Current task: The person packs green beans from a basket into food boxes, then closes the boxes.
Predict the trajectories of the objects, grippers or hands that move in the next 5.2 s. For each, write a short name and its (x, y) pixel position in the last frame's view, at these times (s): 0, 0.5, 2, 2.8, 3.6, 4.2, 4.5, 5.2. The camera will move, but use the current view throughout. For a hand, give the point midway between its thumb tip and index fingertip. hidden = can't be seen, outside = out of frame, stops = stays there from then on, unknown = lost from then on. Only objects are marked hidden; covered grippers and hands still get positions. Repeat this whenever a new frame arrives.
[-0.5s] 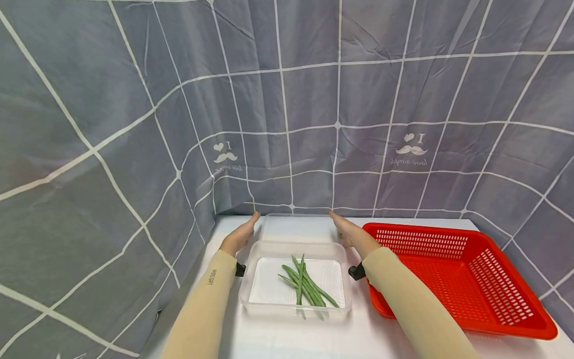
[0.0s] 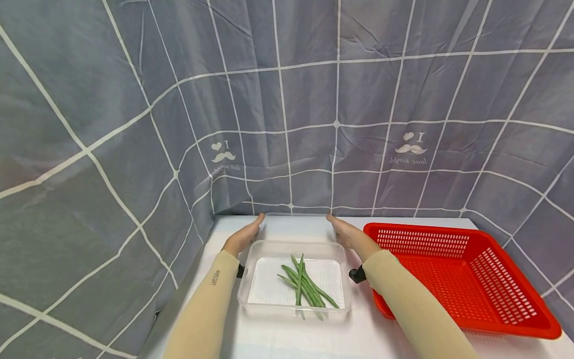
translucent plastic box lid: (296, 231) (295, 230) (294, 210) (293, 210) (296, 255) (296, 265) (297, 269) (296, 270)
left hand: (258, 217) (263, 216) (263, 212) (257, 224) (257, 271) (258, 281) stops
right hand: (329, 221) (325, 218) (320, 214) (327, 218) (332, 266) (331, 275) stops

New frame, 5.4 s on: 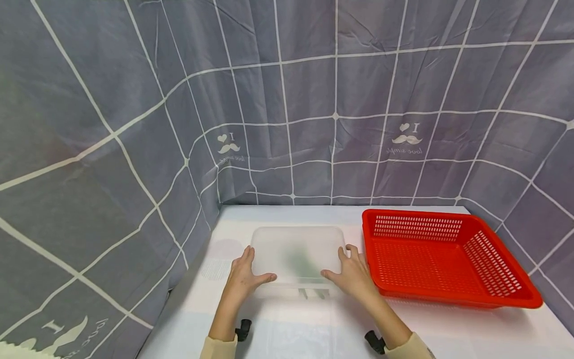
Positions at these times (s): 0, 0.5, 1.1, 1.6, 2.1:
left hand: (260, 262) (257, 243) (276, 229) stops
right hand: (329, 261) (335, 248) (318, 232) stops

